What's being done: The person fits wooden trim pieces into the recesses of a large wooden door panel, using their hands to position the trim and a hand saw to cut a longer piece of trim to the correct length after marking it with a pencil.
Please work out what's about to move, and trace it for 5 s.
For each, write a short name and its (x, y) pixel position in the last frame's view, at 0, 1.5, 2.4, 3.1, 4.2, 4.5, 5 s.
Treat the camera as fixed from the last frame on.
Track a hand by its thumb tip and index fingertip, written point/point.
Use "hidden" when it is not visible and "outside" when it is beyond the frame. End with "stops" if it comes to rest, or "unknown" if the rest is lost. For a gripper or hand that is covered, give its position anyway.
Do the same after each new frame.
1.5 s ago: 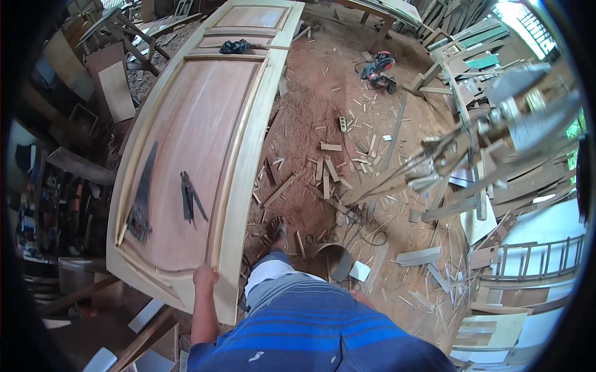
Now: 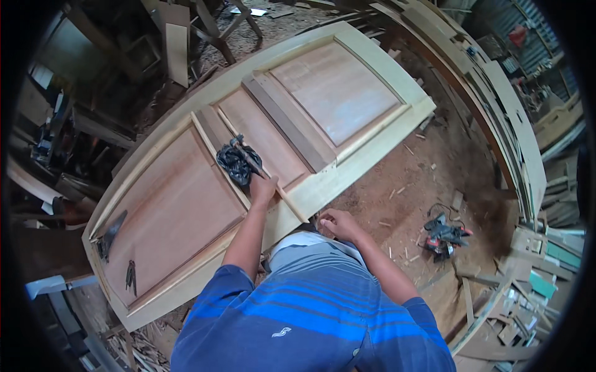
long wooden trim strip: (260, 167) (337, 107) (377, 61) (378, 63) (371, 61) stops
left hand: (275, 176)/(262, 179) (271, 196)/(259, 196) (323, 184)/(292, 158) (318, 189)/(291, 160) (324, 185)/(293, 160) (326, 184)/(294, 159) (331, 177)/(299, 152)
right hand: (321, 221)/(322, 215) (390, 143)/(390, 144) (410, 103)/(408, 101) (406, 107)/(403, 101) (403, 109)/(399, 101) (406, 110)/(401, 102) (394, 94)/(394, 89)

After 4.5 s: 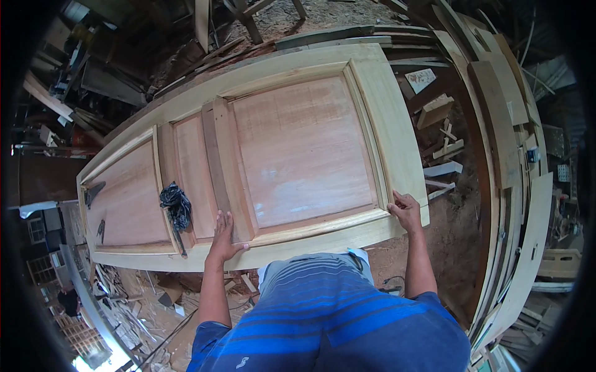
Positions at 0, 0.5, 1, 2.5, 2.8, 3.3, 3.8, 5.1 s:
long wooden trim strip: (375, 130) (376, 129) (378, 125) (374, 109) (302, 136) (290, 153) (296, 159) (296, 159)
left hand: (247, 248)/(227, 212) (254, 244)/(234, 208) (181, 230)/(174, 228) (251, 218)/(228, 202) (248, 223)/(232, 204) (240, 252)/(231, 232) (241, 272)/(240, 255) (96, 226)/(93, 225)
right hand: (390, 207)/(393, 193) (391, 177)/(396, 170) (396, 177)/(403, 164) (392, 173)/(397, 172) (337, 186)/(341, 187) (316, 212)/(329, 198) (248, 278)/(256, 263) (129, 230)/(124, 214)

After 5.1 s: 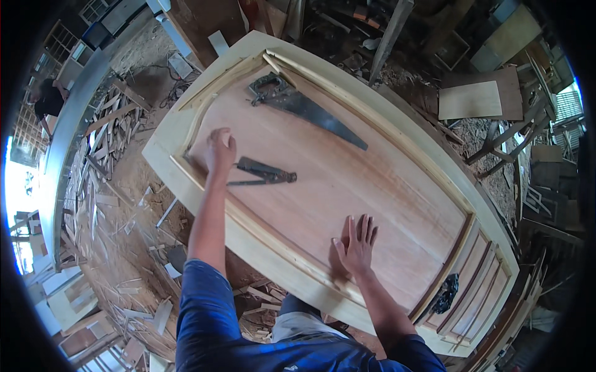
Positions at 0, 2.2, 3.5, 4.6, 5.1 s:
long wooden trim strip: (484, 299) (484, 299) (484, 299) (484, 299) (478, 319)
bunch of short wooden trim pieces: (210, 86) (396, 245) (446, 321) (433, 313) (436, 315)
left hand: (232, 136)/(227, 129) (360, 269)/(366, 260) (426, 320)/(425, 324) (417, 317)/(420, 305) (418, 327)/(420, 317)
right hand: (337, 240)/(353, 218) (372, 249)/(362, 241) (443, 319)/(442, 308) (445, 346)/(450, 348) (448, 346)/(449, 345)

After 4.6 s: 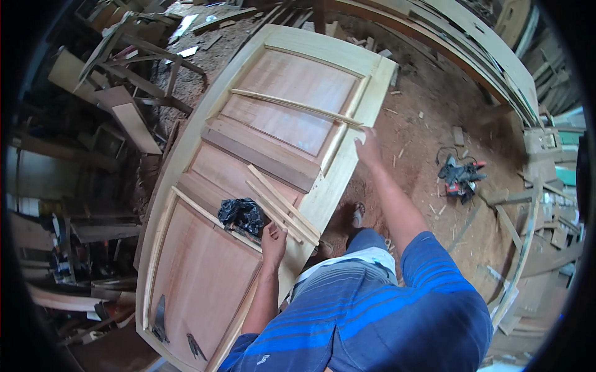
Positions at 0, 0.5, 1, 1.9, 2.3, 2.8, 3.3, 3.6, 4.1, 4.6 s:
long wooden trim strip: (300, 106) (314, 92) (313, 78) stops
bunch of short wooden trim pieces: (282, 205) (281, 206) (283, 205) (269, 196) (292, 216) (247, 219) (246, 228) stops
left hand: (285, 229)/(275, 224) (299, 225)/(287, 223) (279, 245)/(256, 246) (263, 297)/(253, 296) (261, 302)/(252, 302) (261, 303)/(251, 303) (262, 305)/(251, 305) (264, 303)/(253, 304) stops
right hand: (357, 138)/(362, 126) (363, 123)/(365, 117) (342, 121)/(344, 106) (295, 205)/(285, 188) (307, 220)/(308, 196) (277, 218)/(269, 208) (287, 273)/(281, 272) (289, 269)/(287, 268) (292, 266)/(287, 265) (248, 259)/(246, 258)

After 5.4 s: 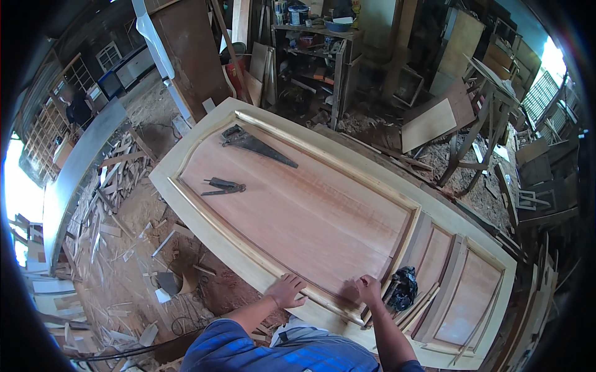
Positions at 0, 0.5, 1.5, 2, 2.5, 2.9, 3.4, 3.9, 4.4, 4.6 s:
long wooden trim strip: (481, 321) (481, 321) (481, 321) (481, 321) (484, 317) (493, 315) stops
bunch of short wooden trim pieces: (418, 308) (418, 308) (412, 318) (414, 321) (408, 315) (412, 309) (402, 312) stops
left hand: (306, 298)/(304, 285) (307, 298)/(303, 286) (309, 297)/(309, 288) (384, 335)/(393, 322) (383, 328)/(388, 317) (387, 336)/(391, 322) (389, 345)/(394, 331) stops
right hand: (356, 281)/(358, 282) (400, 290)/(404, 288) (398, 321)/(413, 319) (397, 323)/(402, 318) (453, 349)/(456, 351) (470, 351)/(473, 350) (472, 344)/(474, 342) (469, 348)/(470, 344) stops

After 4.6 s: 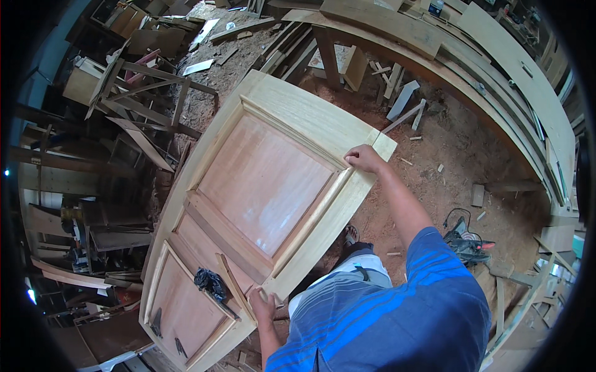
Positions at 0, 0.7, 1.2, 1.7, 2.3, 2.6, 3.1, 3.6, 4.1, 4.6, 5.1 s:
bunch of short wooden trim pieces: (235, 286) (235, 286) (235, 286) (235, 286) (235, 286) (235, 286) (235, 286) (236, 282) (240, 273) (243, 279) hidden
left hand: (272, 296)/(261, 289) (308, 238)/(302, 228) (356, 175)/(345, 175) (360, 173)/(350, 178) (360, 171)/(351, 176) (360, 169)/(351, 173) (332, 179)/(327, 182) (253, 292)/(237, 298) (258, 285)/(248, 288) (279, 297)/(265, 299) (433, 274)/(432, 278)
right hand: (347, 163)/(347, 158) (345, 152)/(344, 150) (305, 140)/(297, 119) (310, 145)/(296, 125) (310, 143)/(296, 124) (312, 140)/(297, 122) (313, 136)/(299, 119) (321, 138)/(315, 115) (315, 167)/(308, 142) (301, 253)/(284, 250) (233, 302)/(235, 295)

